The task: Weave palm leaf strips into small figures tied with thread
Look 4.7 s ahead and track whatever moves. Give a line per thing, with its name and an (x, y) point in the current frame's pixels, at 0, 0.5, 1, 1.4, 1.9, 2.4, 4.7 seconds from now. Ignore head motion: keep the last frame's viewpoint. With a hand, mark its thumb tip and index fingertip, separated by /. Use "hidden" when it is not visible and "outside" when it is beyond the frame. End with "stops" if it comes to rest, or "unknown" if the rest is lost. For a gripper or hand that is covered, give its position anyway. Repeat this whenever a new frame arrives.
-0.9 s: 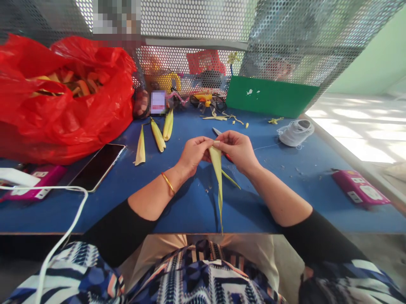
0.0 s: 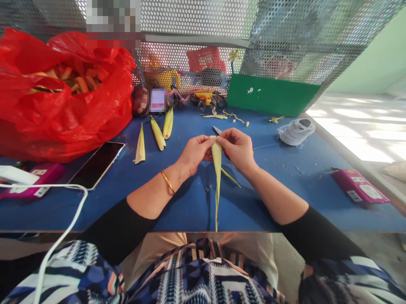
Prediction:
pale tapered palm leaf: (217, 165) (206, 165) (205, 164) (206, 159) (220, 140) (301, 120) (255, 163)
narrow yellow-green palm leaf strip: hidden hidden hidden hidden (195, 147) (186, 143) (214, 178)
left hand: (218, 139)/(216, 144) (211, 138)/(212, 144) (207, 135)/(208, 141) (201, 133)/(202, 138) (195, 132)/(196, 138) (184, 130)/(185, 136) (207, 139)/(208, 137)
right hand: (215, 138)/(220, 141) (211, 140)/(218, 141) (204, 145)/(213, 147) (202, 150)/(210, 150) (210, 147)/(216, 152) (273, 147)/(275, 146) unknown

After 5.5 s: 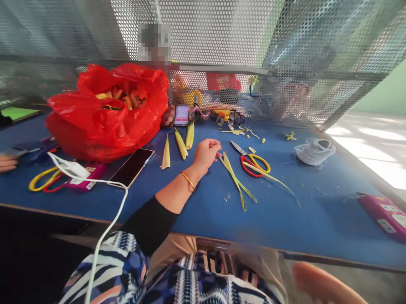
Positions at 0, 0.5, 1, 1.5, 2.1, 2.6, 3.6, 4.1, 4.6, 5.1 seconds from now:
narrow yellow-green palm leaf strip: (235, 179) (245, 185) stops
wide pale palm leaf sheath: (166, 154) (169, 155) (171, 157) (226, 149) (234, 150) (229, 154) (234, 163) (230, 163) (229, 161) (233, 165)
rolled yellow-green palm shoot: (181, 144) (181, 144) (181, 144) (181, 144) (181, 144) (181, 144) (180, 136) (178, 137) (172, 125) (182, 130)
left hand: (218, 146)/(221, 144) (165, 149)/(163, 144) (171, 149)/(169, 146) (221, 138)/(220, 146) (243, 144)/(237, 152) (230, 143)/(231, 145) (209, 143)/(202, 142) (173, 146)/(170, 142) (167, 135)/(163, 128) (181, 135)/(178, 133)

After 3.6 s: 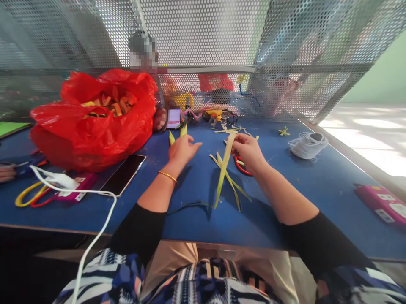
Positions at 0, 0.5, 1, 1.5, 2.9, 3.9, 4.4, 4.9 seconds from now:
wide pale palm leaf sheath: (225, 163) (221, 163) (220, 161) (224, 164) (211, 163) (212, 164) (216, 171) (212, 168)
rolled yellow-green palm shoot: (172, 139) (170, 140) (163, 129) (173, 133) (165, 138) stops
left hand: (200, 144)/(194, 144) (165, 150)/(162, 146) (157, 139)/(153, 132) (172, 138)/(169, 136) (219, 145)/(218, 148) (220, 143)/(218, 149) (220, 146)/(220, 149) (219, 142)/(219, 146)
right hand: (229, 147)/(229, 142) (225, 148)/(227, 146) (229, 147)/(230, 145) (224, 145)/(226, 140) (220, 145)/(225, 147) (219, 146)/(225, 145) (215, 146)/(223, 149) (214, 146)/(222, 146)

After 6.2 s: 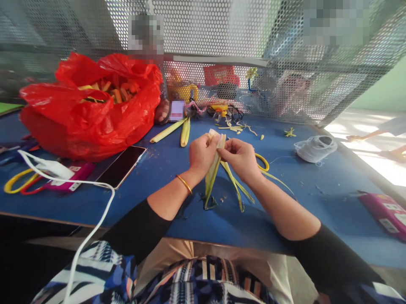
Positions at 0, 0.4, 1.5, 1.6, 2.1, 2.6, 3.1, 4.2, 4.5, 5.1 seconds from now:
wide pale palm leaf sheath: (213, 167) (211, 168) (213, 134) (208, 132) (198, 130) (213, 132) (225, 142) (225, 125) (217, 128) (199, 128)
long thin yellow palm leaf strip: hidden hidden (234, 128) (238, 131) (299, 133) (298, 114) (293, 113) (243, 178) (269, 202) hidden
left hand: (218, 135)/(211, 148) (215, 135)/(209, 148) (218, 140)/(214, 149) (214, 138)/(211, 147) (204, 136)/(203, 144) (226, 139)/(223, 141) (233, 155)/(234, 156) (218, 145)/(220, 150) (212, 145)/(214, 148) (212, 135)/(215, 137)
right hand: (217, 149)/(223, 152) (213, 152)/(221, 159) (219, 144)/(219, 154) (221, 145)/(218, 153) (272, 137)/(253, 145) (285, 112)/(266, 128) (279, 115)/(261, 131) (225, 158)/(217, 163) (227, 167)/(224, 170) (211, 156)/(212, 163)

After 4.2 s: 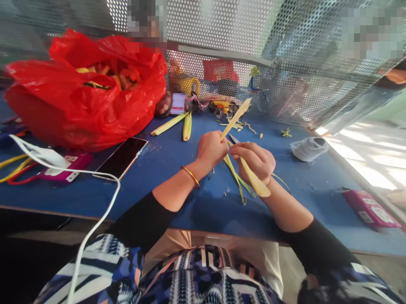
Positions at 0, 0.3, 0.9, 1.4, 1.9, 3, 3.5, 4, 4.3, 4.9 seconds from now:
wide pale palm leaf sheath: (232, 122) (222, 124) (206, 122) (200, 128) (209, 127) (227, 151) (221, 159) (221, 159) (219, 161) (220, 157)
long thin yellow palm leaf strip: (249, 173) (275, 196) hidden hidden (250, 170) stops
dark green leaf tip: hidden hidden (219, 157) (239, 156) (254, 126) (260, 129) stops
left hand: (224, 141)/(226, 146) (217, 141)/(219, 144) (218, 130)/(222, 133) (205, 130)/(212, 135) (213, 135)/(214, 135) (240, 139)/(228, 141) (230, 135)/(226, 141) stops
right hand: (235, 154)/(226, 158) (242, 161)/(235, 164) (219, 151)/(218, 158) (231, 147)/(230, 157) (250, 132)/(255, 133) (232, 139)/(236, 140) (228, 138)/(231, 138) (231, 137)/(232, 140) (231, 139)/(232, 141) (232, 134)/(234, 137)

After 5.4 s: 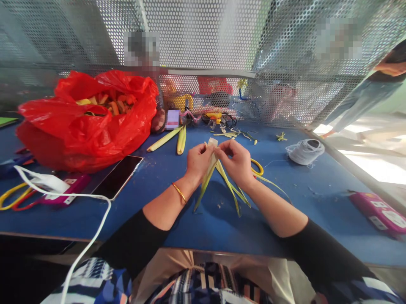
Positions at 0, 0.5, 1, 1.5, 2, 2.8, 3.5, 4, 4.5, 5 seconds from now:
wide pale palm leaf sheath: (209, 169) (208, 169) (209, 170) (206, 170) (202, 163) (201, 145) (186, 141) (167, 147) stops
pale yellow palm leaf strip: hidden hidden hidden hidden hidden (227, 148) (228, 131) (228, 144) (226, 164) (206, 159)
left hand: (216, 145)/(211, 156) (210, 144)/(208, 155) (210, 143)/(206, 155) (206, 141)/(203, 152) (202, 140)/(199, 152) (205, 144)/(206, 152) (191, 140)/(194, 147) (172, 140)/(169, 142) (223, 162)/(221, 172) (211, 153)/(216, 155)
right hand: (215, 150)/(219, 153) (212, 156)/(216, 157) (212, 156)/(214, 161) (209, 160)/(210, 161) (205, 167)/(208, 168) (198, 162)/(206, 166) (213, 153)/(212, 165) (236, 157)/(233, 162) (229, 164)/(232, 170) (236, 182)/(235, 184)

